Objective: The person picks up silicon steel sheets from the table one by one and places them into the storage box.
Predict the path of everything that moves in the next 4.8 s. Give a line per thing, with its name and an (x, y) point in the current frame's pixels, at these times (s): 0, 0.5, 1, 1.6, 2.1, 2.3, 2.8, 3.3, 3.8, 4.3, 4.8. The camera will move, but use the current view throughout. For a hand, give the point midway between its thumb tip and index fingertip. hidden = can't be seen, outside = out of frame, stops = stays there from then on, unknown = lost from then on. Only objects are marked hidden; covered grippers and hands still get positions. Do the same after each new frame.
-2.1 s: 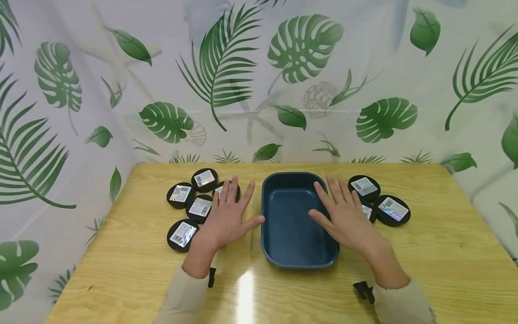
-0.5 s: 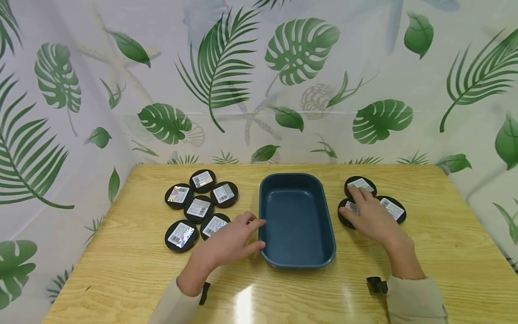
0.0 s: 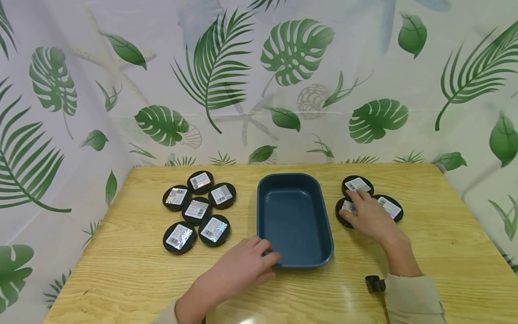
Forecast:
black round silicon steel sheet with label: (351, 212) (351, 212) (351, 212) (350, 212) (349, 215) (349, 215) (350, 216) (355, 210) (360, 204) (356, 200) (339, 205)
right hand: (344, 197) (345, 200) (341, 205) (342, 205) (341, 206) (341, 207) (342, 207) (348, 203) (353, 197) (351, 195) (332, 200)

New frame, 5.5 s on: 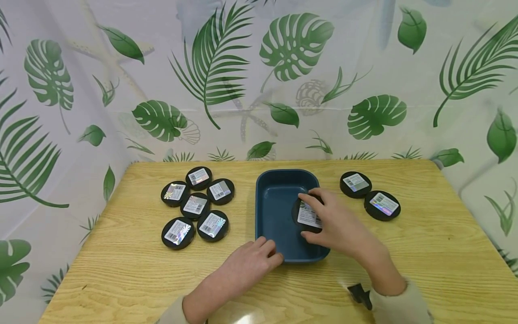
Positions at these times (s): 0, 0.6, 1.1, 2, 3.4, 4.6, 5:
black round silicon steel sheet with label: (309, 214) (298, 223) (294, 231) (291, 237) (287, 239) (280, 243) (279, 243)
right hand: (305, 210) (294, 216) (291, 223) (288, 229) stops

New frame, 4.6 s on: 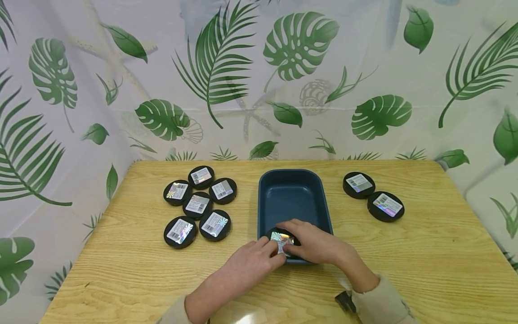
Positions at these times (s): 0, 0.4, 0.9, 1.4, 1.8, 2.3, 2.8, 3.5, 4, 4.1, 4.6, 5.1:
right hand: (285, 231) (286, 229) (293, 219) (307, 201) (328, 189) (343, 192) (345, 199) (351, 198) (364, 196) (367, 196) (374, 197) (374, 198)

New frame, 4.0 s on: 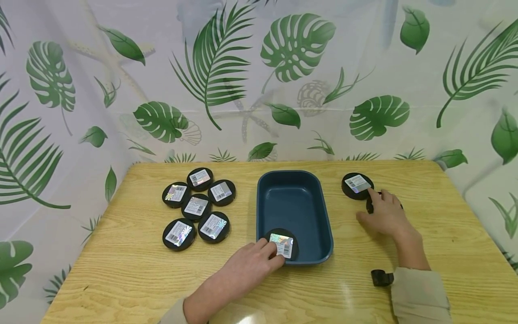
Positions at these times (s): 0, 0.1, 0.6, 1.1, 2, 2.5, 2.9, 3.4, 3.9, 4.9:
black round silicon steel sheet with label: (384, 206) (384, 206) (384, 206) (383, 207) (380, 204) (376, 203) (372, 202) (364, 201) (354, 198) (325, 204)
right hand: (363, 197) (366, 197) (373, 197) (373, 198) (371, 198) (367, 198) (365, 198) (357, 196) (349, 194) (322, 200)

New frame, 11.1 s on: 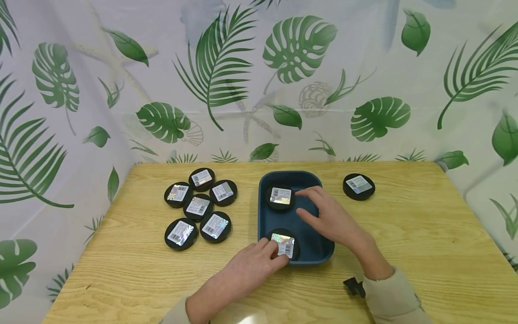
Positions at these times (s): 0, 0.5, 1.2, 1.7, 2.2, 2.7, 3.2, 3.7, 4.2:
right hand: (301, 200) (313, 193) (352, 173) (373, 170) (379, 174) (374, 175) (360, 174) (353, 176) (351, 182)

